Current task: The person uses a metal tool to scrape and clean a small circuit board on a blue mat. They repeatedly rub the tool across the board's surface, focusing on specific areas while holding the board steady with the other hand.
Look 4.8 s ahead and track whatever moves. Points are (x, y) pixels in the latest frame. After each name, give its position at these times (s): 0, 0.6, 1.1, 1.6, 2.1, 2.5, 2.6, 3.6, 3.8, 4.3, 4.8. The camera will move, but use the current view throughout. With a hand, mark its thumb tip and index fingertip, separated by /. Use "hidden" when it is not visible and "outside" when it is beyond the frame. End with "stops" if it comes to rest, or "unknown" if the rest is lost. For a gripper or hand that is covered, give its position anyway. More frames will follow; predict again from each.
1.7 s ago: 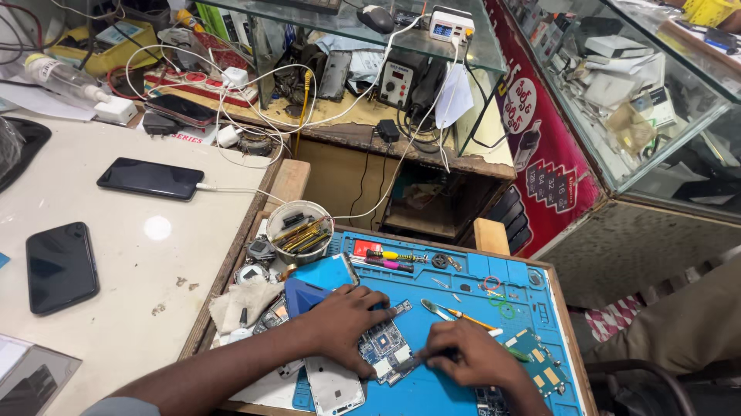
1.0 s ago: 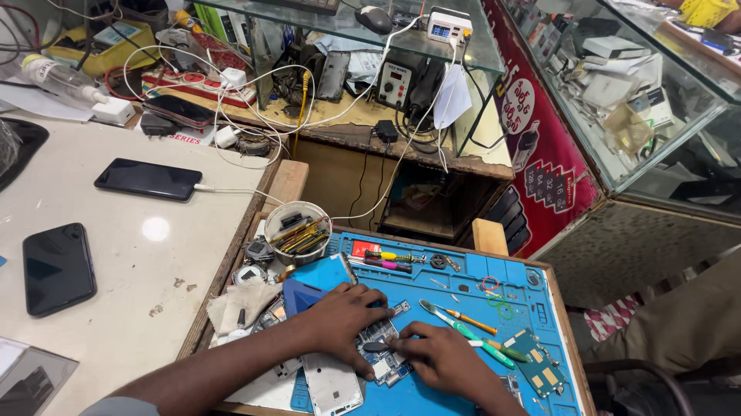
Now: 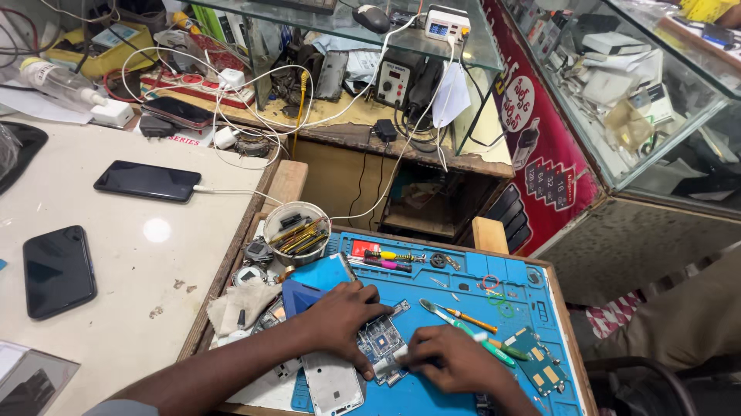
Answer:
white-handled cleaning brush with dark head: (431, 354) (430, 359) (427, 346) (425, 351) (436, 341) (435, 342) (437, 340) (422, 328) (415, 343) (433, 328) (415, 345)
right hand: (423, 372)/(403, 365) (427, 380)/(408, 376) (436, 375)/(410, 365) (434, 380)/(410, 371) (436, 368)/(416, 360) (434, 366)/(413, 360) (436, 365)/(416, 360) (416, 351)/(395, 331) (409, 357)/(385, 342) (416, 338)/(400, 320) (413, 365)/(386, 349)

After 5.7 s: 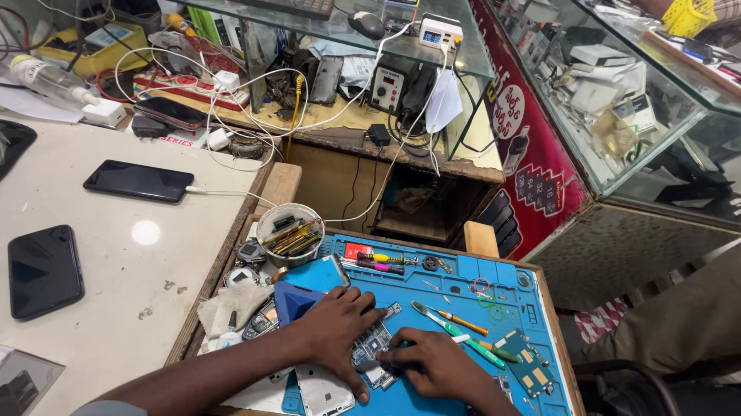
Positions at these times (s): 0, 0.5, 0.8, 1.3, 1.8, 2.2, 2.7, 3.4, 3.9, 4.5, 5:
white-handled cleaning brush with dark head: (410, 354) (423, 357) (410, 337) (431, 330) (439, 320) (436, 320) (437, 322) (427, 333) (428, 333) (430, 338) (424, 348)
left hand: (356, 406)/(378, 312) (373, 400)/(379, 311) (374, 400)/(378, 314) (367, 391)/(378, 308) (369, 390)/(385, 291) (367, 387)/(363, 320) (357, 377)/(366, 323) (350, 374)/(363, 328) stops
right hand: (409, 372)/(382, 363) (415, 373)/(404, 367) (400, 357)/(382, 344) (422, 332)/(408, 315) (430, 325)/(420, 308) (424, 324)/(420, 313) (428, 323)/(425, 309) (412, 335)/(409, 319) (413, 334)/(410, 319) (409, 341)/(409, 326) (405, 351)/(401, 334)

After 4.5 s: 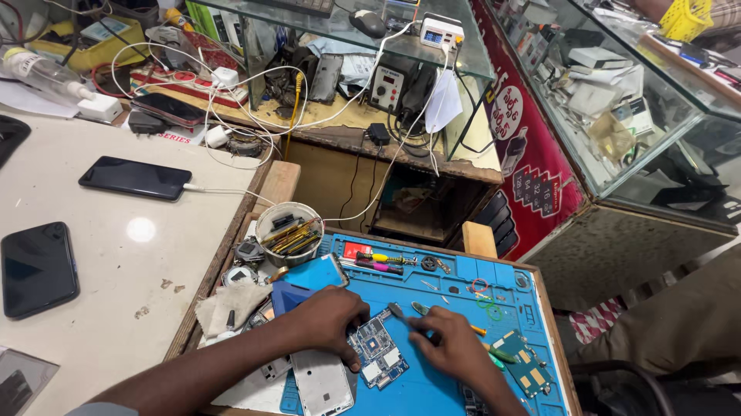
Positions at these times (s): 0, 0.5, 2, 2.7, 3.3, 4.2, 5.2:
white-handled cleaning brush with dark head: (428, 335) (423, 345) (430, 328) (410, 352) (405, 353) (414, 332) (426, 316)
left hand: (351, 372)/(360, 326) (352, 369)/(361, 325) (354, 368)/(360, 322) (351, 371)/(376, 309) stops
right hand: (408, 338)/(408, 324) (404, 348)/(400, 331) (414, 332)/(411, 318) (394, 359)/(386, 342) (392, 362)/(381, 346) (409, 353)/(385, 337) (421, 338)/(399, 322)

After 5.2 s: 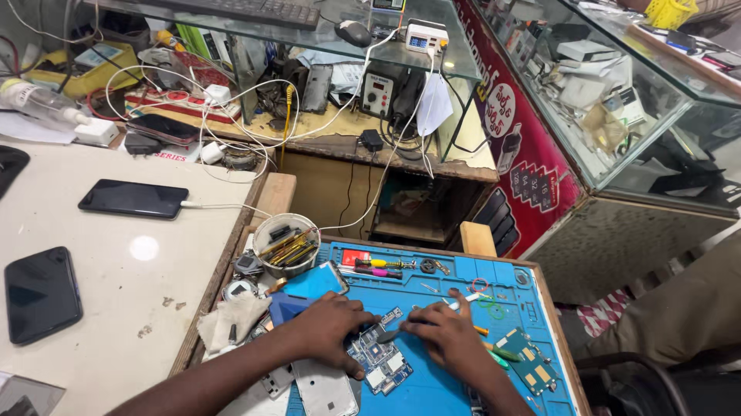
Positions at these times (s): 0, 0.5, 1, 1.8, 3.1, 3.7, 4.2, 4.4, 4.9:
white-handled cleaning brush with dark head: (426, 320) (405, 333) (418, 322) (412, 334) (417, 337) (417, 345) (411, 350) (413, 346) (417, 344)
right hand: (422, 342)/(399, 328) (414, 361)/(387, 346) (417, 347)/(397, 336) (413, 360)/(393, 351) (426, 365)/(399, 360) (429, 375)/(398, 370) (423, 377)/(398, 373) (426, 377)/(398, 370) (428, 372)/(399, 366)

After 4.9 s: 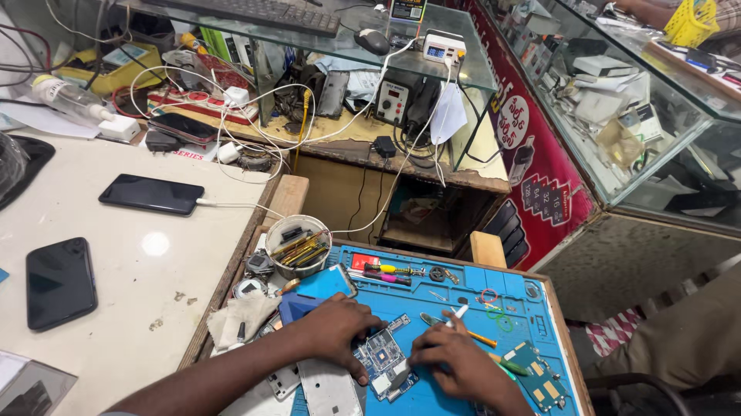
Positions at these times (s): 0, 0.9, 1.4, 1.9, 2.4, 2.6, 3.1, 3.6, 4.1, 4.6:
white-handled cleaning brush with dark head: (426, 347) (429, 349) (426, 352) (423, 358) (424, 362) (433, 358) (430, 360) (428, 361) (432, 362) (424, 365)
right hand: (437, 376)/(407, 368) (438, 379)/(410, 370) (432, 380)/(406, 374) (432, 385)/(408, 380) (435, 391)/(413, 382) (436, 383)/(413, 374) (436, 388)/(412, 382) stops

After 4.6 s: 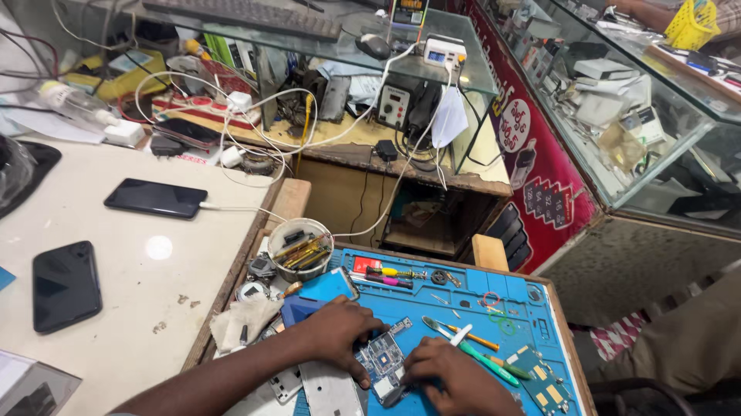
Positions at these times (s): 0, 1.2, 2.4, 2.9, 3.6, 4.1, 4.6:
white-handled cleaning brush with dark head: (425, 366) (429, 359) (425, 356) (420, 357) (418, 351) (417, 354) (420, 361)
right hand: (432, 392)/(411, 385) (430, 382)/(413, 377) (428, 382)/(407, 373) (420, 383)/(399, 374) (413, 369)/(390, 352) (410, 371)/(389, 355) (413, 377)/(390, 364)

